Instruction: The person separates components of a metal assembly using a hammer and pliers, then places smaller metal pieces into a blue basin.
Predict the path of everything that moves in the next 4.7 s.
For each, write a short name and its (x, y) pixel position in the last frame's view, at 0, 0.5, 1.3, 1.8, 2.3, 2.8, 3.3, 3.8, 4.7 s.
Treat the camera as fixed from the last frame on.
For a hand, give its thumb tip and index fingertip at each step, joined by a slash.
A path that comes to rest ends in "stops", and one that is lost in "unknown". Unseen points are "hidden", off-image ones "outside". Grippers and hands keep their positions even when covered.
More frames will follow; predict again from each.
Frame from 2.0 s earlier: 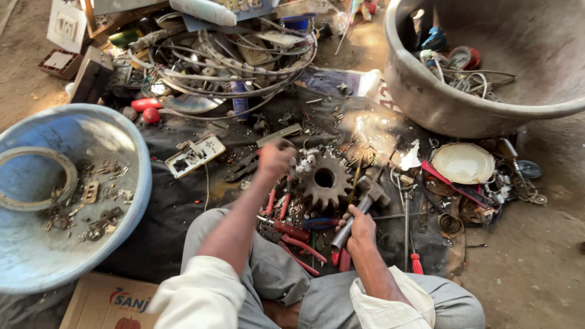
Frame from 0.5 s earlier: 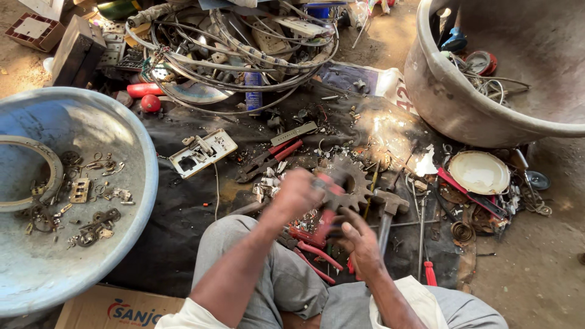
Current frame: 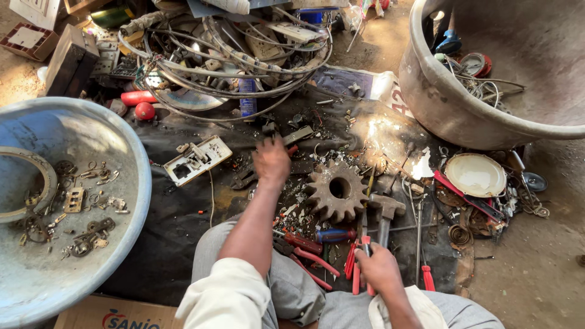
pliers with straight red handles: (365, 251) (362, 271) stops
flat metal strip: (296, 136) (304, 150) (333, 194) (338, 215) (293, 171) stops
small metal and white plastic assembly: hidden hidden hidden hidden hidden hidden (283, 196) (306, 182) (319, 189)
left hand: (286, 148)/(275, 141) (308, 162)/(311, 164) (345, 212)/(339, 192) (347, 224)/(349, 207) (191, 190)/(194, 175) (275, 167)/(269, 164) (286, 188)/(280, 177) (305, 192)/(301, 182) (314, 201)/(312, 189)
right hand: (359, 250)/(363, 251) (361, 225)/(371, 210) (342, 229)/(341, 225) (346, 236)/(347, 222) (358, 235)/(362, 222) (352, 233)/(355, 223) (360, 224)/(360, 218) (371, 232)/(383, 225) (370, 243)/(377, 243)

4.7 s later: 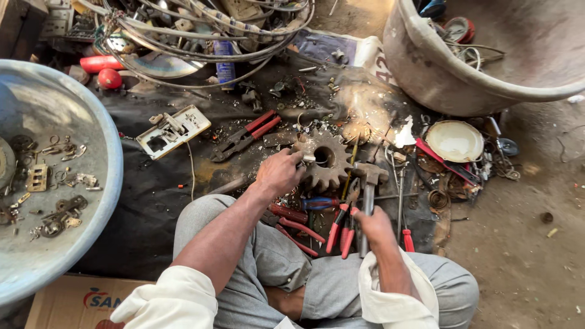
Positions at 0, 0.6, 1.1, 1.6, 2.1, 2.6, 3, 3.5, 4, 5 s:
metal-handled hammer: (369, 192) (355, 168) (336, 162) (327, 160) (338, 165) (327, 166) (368, 161) (372, 173) (377, 169) (331, 172)
small metal and white plastic assembly: (307, 157) (304, 158) (304, 156) (298, 157) (301, 156) (295, 155) (283, 152) (303, 150) (324, 149) (302, 158)
left hand: (303, 169)/(300, 157) (302, 169)/(299, 157) (299, 168)/(294, 163) (298, 168)/(296, 164) (297, 168)/(295, 159) (294, 166)/(290, 156) (282, 162)/(274, 162) (327, 160)/(319, 168) (325, 157)/(321, 153) (294, 166)/(296, 156)
right hand: (356, 210)/(362, 210) (352, 191)/(361, 170) (333, 185)/(346, 163) (331, 186)/(341, 167) (336, 192)/(349, 172) (331, 190)/(341, 170) (365, 180)/(362, 176) (366, 177)/(364, 179) (369, 175)/(367, 178) (333, 199)/(343, 176)

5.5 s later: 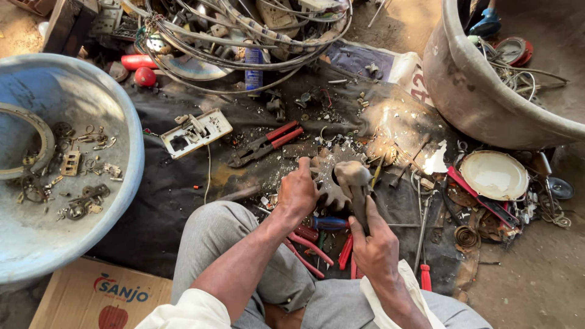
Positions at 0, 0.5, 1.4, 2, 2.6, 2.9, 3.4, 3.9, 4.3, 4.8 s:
metal-handled hammer: (356, 190) (343, 198) (359, 204) stops
pliers with curved red handles: (303, 248) (303, 248) (303, 248) (328, 227) (315, 217) (317, 217) (326, 222) (327, 234) (326, 230) (322, 228)
small metal and white plastic assembly: (315, 174) (316, 174) (317, 191) (304, 172) (305, 180) (307, 180) (310, 181) (306, 195) (310, 191) (308, 188)
left hand: (305, 176)/(309, 172) (307, 176)/(307, 174) (319, 189)/(320, 187) (297, 172)/(301, 168) (300, 173)/(302, 173) (301, 173)/(304, 173) (303, 175)/(310, 179) (307, 188)/(305, 198) (308, 182)/(304, 192) (308, 181)/(307, 193)
right hand: (349, 220)/(366, 197) (345, 221)/(360, 196) (328, 236)/(332, 224) (326, 267)/(328, 257) (321, 260)/(313, 242) (321, 258)/(312, 241) (330, 260)/(326, 254) (344, 278)/(337, 269) (336, 271)/(325, 253) (333, 270)/(323, 259)

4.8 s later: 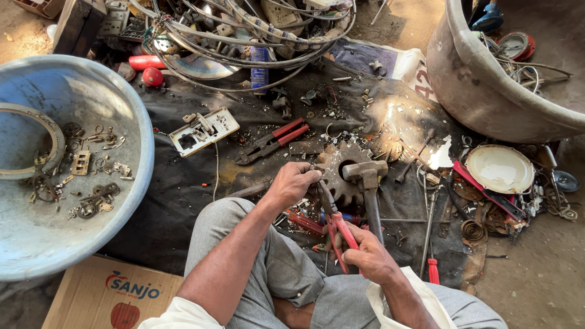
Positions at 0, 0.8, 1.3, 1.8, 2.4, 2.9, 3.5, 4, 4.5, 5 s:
pliers with curved red handles: (334, 217) (333, 217) (337, 217) (337, 222) (334, 218) (335, 214) (334, 217) (339, 216) (337, 217) (323, 233)
small metal and white plastic assembly: (320, 177) (310, 188) (322, 177) (320, 183) (318, 180) (312, 182) (309, 167) (324, 172) (308, 161) (315, 161)
left hand: (320, 171)/(319, 183) (316, 182)/(312, 191) (318, 173)/(324, 177) (320, 180)/(311, 190) (318, 176)/(308, 184) (318, 179)/(312, 182) (309, 170)/(308, 184) (324, 172)/(320, 181) (312, 155)/(311, 171) (314, 155)/(318, 162)
right hand: (347, 256)/(337, 246) (338, 234)/(343, 235) (345, 261)/(341, 248) (351, 266)/(348, 257) (341, 246)/(339, 237) (343, 239)/(346, 234) (338, 242)/(341, 239) (346, 261)/(343, 248) (346, 244)/(341, 234) (333, 261)/(331, 248)

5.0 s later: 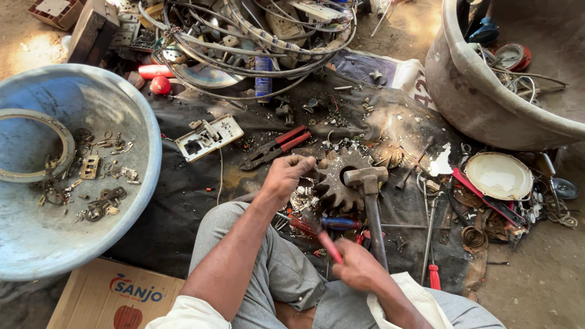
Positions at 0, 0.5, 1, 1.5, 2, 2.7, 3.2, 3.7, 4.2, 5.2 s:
pliers with curved red handles: (323, 237) (314, 251) stops
small metal and white plastic assembly: (314, 165) (348, 203) (345, 208) (343, 206) (348, 209) (322, 173) (330, 174) hidden hidden hidden
left hand: (313, 159)/(317, 166) (343, 198)/(346, 201) (341, 202)/(344, 199) (344, 200)/(345, 200) (348, 203)/(349, 207) (323, 168)/(325, 168) (319, 164)/(330, 163) (207, 146)/(193, 142) (289, 188)/(288, 178) (296, 166)/(293, 153)
right hand: (332, 265)/(331, 252) (353, 209)/(354, 203) (350, 213)/(350, 209) (346, 214)/(342, 215) (349, 216)/(344, 219) (358, 214)/(355, 207) (527, 305)/(525, 299) (441, 269)/(451, 252) (369, 222)/(384, 204) (362, 225)/(382, 205)

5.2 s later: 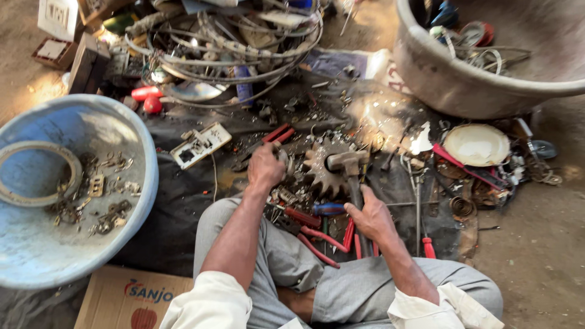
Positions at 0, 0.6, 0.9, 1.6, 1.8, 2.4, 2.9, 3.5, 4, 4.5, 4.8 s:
left hand: (279, 160)/(275, 149) (294, 193)/(291, 199) (303, 176)/(303, 173) (303, 173)/(304, 172) (309, 179)/(312, 178) (321, 170)/(321, 172) (314, 161)/(315, 164) (277, 171)/(273, 168) (275, 182)/(273, 180) (164, 129)/(169, 128) (294, 173)/(296, 172)
right hand: (346, 205)/(364, 186) (345, 203)/(363, 185) (343, 204)/(356, 186) (339, 204)/(351, 188) (346, 193)/(354, 181) (369, 136)/(371, 131) (360, 138)/(358, 134) (351, 221)/(367, 205) (344, 212)/(347, 209) stops

